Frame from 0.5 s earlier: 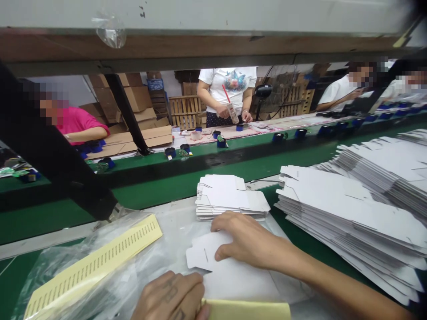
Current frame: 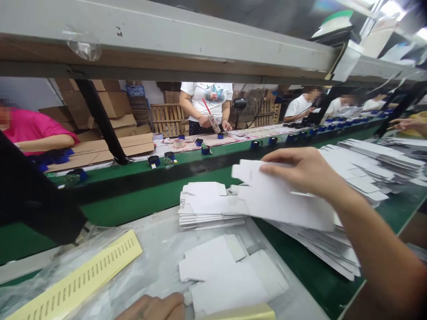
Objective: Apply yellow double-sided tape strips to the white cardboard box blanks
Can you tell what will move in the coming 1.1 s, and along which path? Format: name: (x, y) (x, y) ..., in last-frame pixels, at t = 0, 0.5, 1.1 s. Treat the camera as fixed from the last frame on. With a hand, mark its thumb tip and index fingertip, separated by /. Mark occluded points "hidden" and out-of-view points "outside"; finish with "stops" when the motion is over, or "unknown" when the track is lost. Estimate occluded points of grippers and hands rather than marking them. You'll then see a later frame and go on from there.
yellow tape strip sheet: hidden (196, 296) (176, 298)
white cardboard box blank: (284, 197) (303, 203) (303, 203)
right hand: (262, 166)/(260, 166) (198, 291)/(193, 278) (182, 285)/(181, 288)

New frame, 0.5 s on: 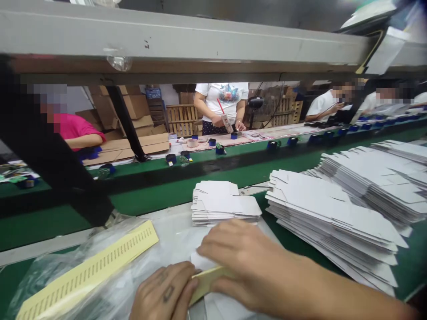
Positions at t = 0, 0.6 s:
yellow tape strip sheet: (208, 282) (190, 281)
left hand: (189, 282)/(197, 274) (185, 274)/(193, 271)
right hand: (210, 277)/(206, 265) (195, 271)/(194, 273)

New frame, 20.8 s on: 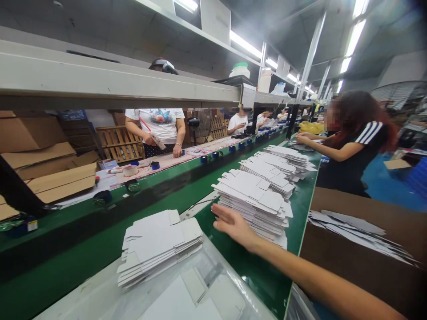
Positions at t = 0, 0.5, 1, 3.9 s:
right hand: (213, 225)/(208, 205) (223, 244)/(215, 225) outside outside

